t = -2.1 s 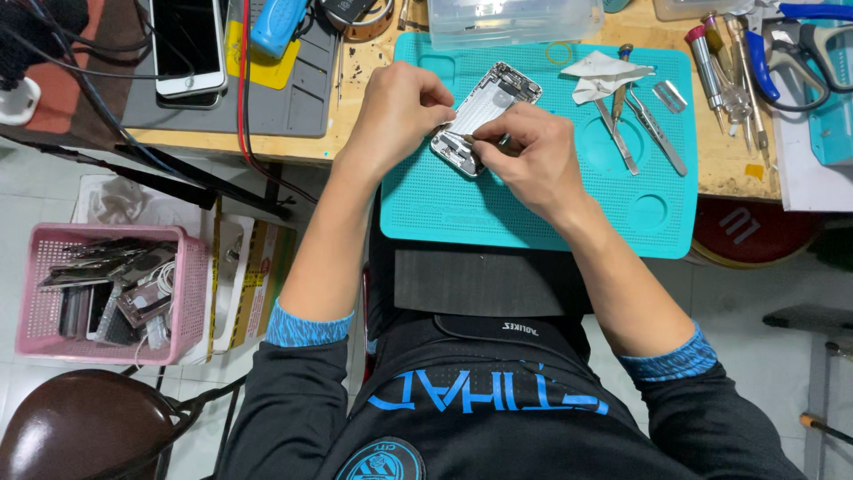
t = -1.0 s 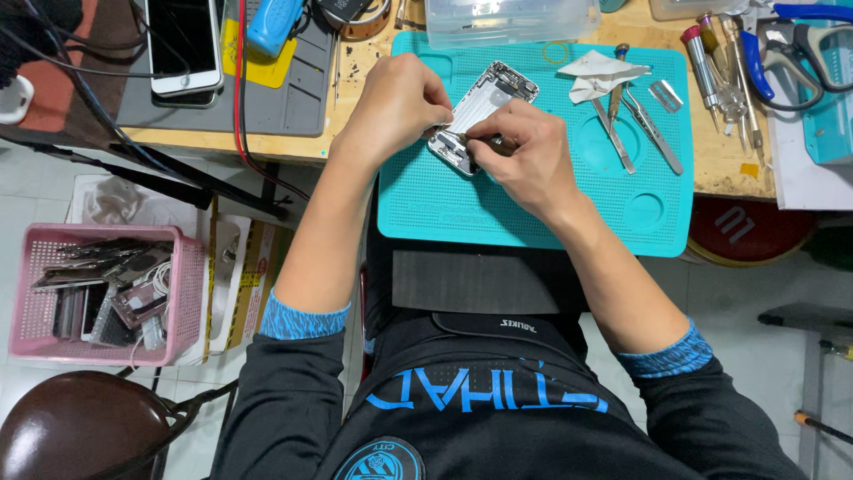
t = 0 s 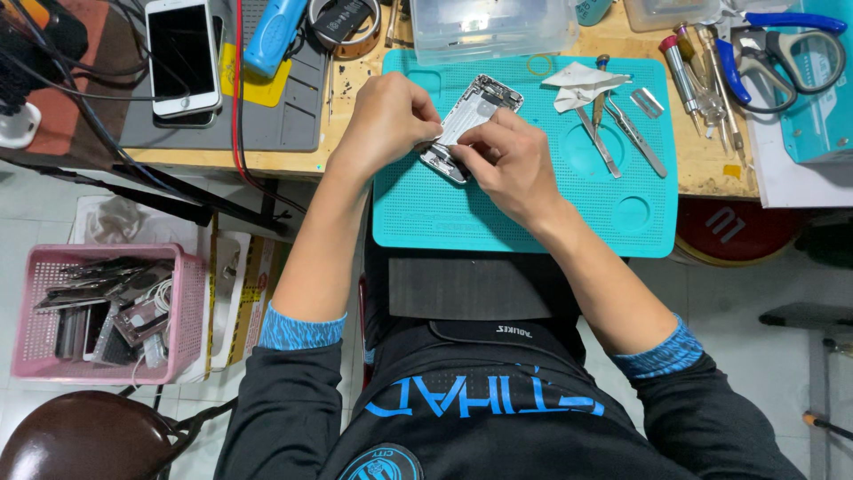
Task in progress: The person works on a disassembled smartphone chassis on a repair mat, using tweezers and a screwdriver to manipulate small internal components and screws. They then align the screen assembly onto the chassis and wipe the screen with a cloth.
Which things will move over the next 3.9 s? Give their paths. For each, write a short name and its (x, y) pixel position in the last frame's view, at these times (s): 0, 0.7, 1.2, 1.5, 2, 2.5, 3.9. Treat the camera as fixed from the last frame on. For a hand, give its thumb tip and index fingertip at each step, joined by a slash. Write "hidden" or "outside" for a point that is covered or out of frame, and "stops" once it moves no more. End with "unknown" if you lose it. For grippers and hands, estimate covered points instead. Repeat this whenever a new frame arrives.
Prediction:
brass-handled precision screwdriver: (477, 152) (476, 151) (474, 152) (474, 154) (475, 151) (475, 153) (502, 139)
right hand: (456, 150)/(462, 140) (454, 149)/(461, 139) (455, 149)/(463, 138) (454, 151)/(462, 137) (454, 145)/(462, 137) (451, 151)/(462, 135) (483, 140)/(486, 128)

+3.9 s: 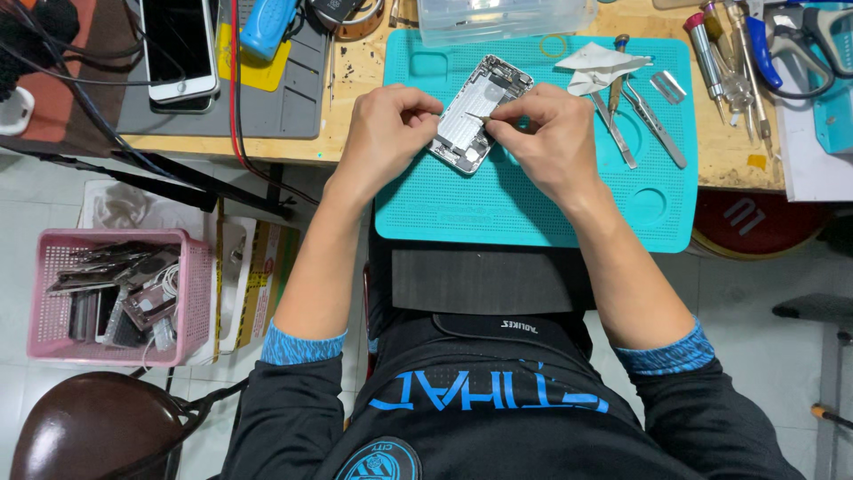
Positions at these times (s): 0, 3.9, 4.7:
brass-handled precision screwdriver: (512, 124) hidden (506, 20)
left hand: (434, 122)/(435, 109) (445, 62)/(431, 36) (457, 62)/(440, 42)

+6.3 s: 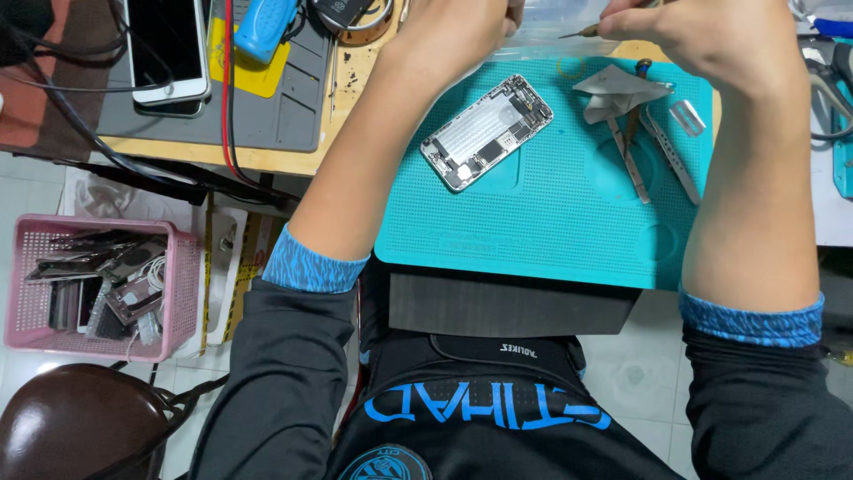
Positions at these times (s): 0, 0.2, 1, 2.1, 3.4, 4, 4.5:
brass-handled precision screwdriver: (597, 29) (585, 26) hidden (570, 96) (544, 134) (520, 151) (557, 102)
right hand: (614, 25)/(610, 18) (603, 23)/(604, 19) outside/(616, 17) (544, 115)/(539, 115) (523, 139)/(515, 120) (503, 164)/(510, 149) (536, 110)/(541, 101)

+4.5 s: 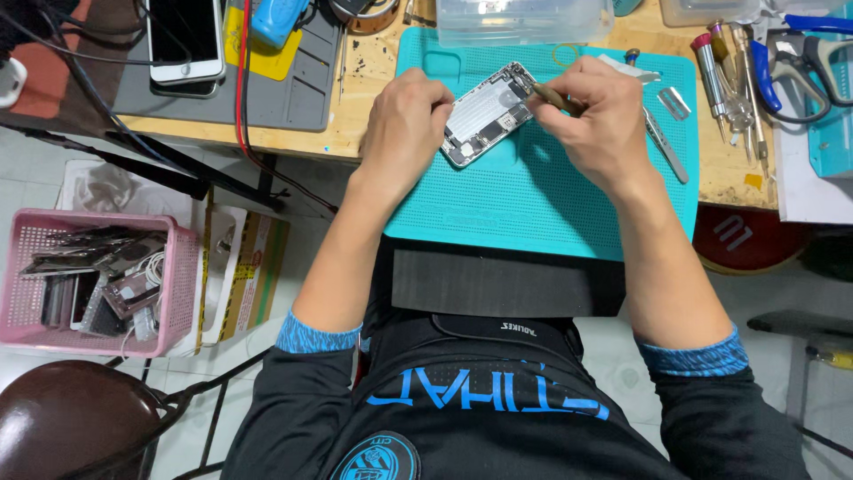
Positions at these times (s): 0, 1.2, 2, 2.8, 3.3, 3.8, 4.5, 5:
open smartphone chassis: (488, 115) (463, 156) (483, 141) stops
brass-handled precision screwdriver: (552, 97) (480, 120) (535, 79) (570, 19) (532, 3) (532, 21) (534, 91) (533, 103)
left hand: (449, 105)/(446, 104) (444, 128)/(441, 126) (450, 123)/(436, 130) (448, 122)/(435, 131) (435, 91)/(426, 104) (450, 75)/(442, 59) (491, 99)/(491, 82) (488, 105)/(485, 91)
right hand: (532, 104)/(537, 97) (465, 124)/(471, 113) (521, 87)/(520, 80) (567, 15)/(567, 3) (532, 7)/outside (541, 22)/(542, 12) (551, 91)/(545, 74) (548, 105)/(545, 91)

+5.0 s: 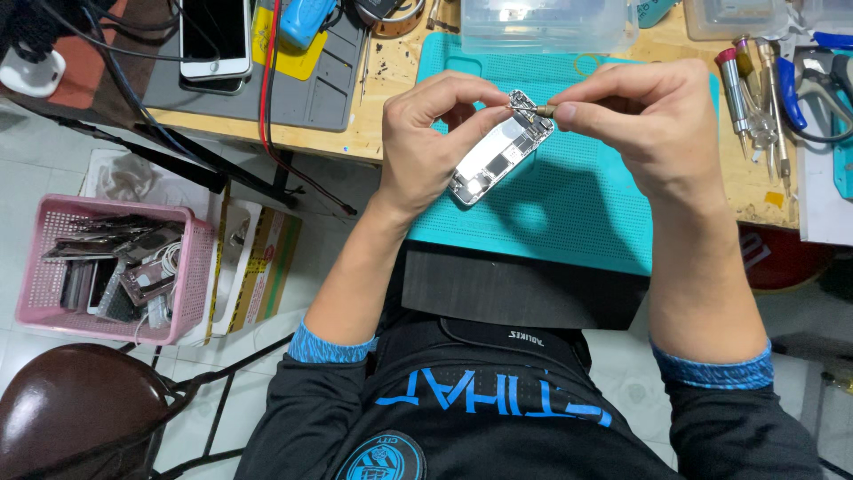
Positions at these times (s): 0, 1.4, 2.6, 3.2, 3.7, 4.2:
brass-handled precision screwdriver: (552, 112) (535, 129) (615, 51) (621, 47) (600, 73) (552, 116)
left hand: (507, 112)/(505, 98) (443, 122)/(445, 113) (515, 60)/(509, 46) unknown
right hand: (567, 114)/(565, 100) (528, 130)/(527, 118) (620, 47)/(623, 39) (660, 66)/(663, 70) (606, 75)/(611, 70) (554, 118)/(558, 107)

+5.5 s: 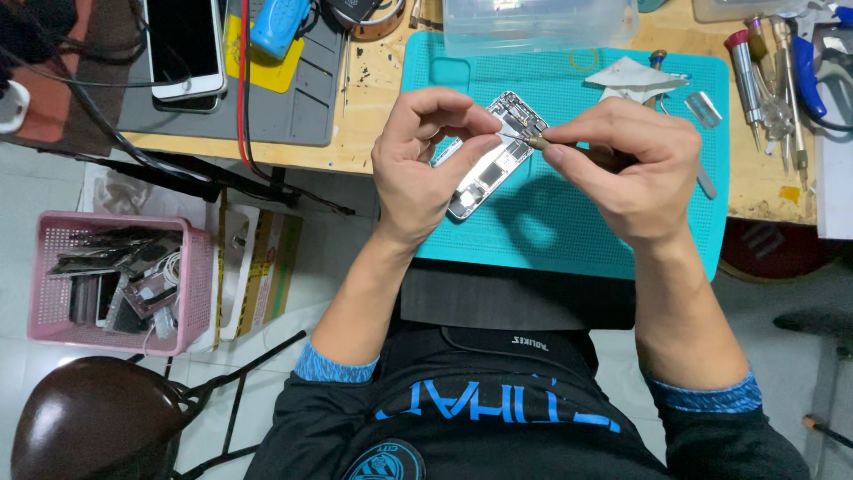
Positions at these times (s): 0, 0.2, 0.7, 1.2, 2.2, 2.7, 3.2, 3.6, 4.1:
brass-handled precision screwdriver: (560, 147) (561, 146) (562, 149) (563, 150) (567, 151) (527, 143) (514, 145) stops
left hand: (493, 143)/(464, 102) (494, 144)/(463, 100) (500, 141)/(471, 95) (499, 141)/(483, 97) (500, 142)/(500, 100) (453, 138)/(447, 125) (458, 131)/(452, 130) stops
right hand: (551, 153)/(558, 138) (550, 154)/(557, 138) (552, 153)/(557, 137) (551, 153)/(553, 138) (545, 149)/(546, 134) (512, 146)/(514, 131) (499, 143)/(500, 131) stops

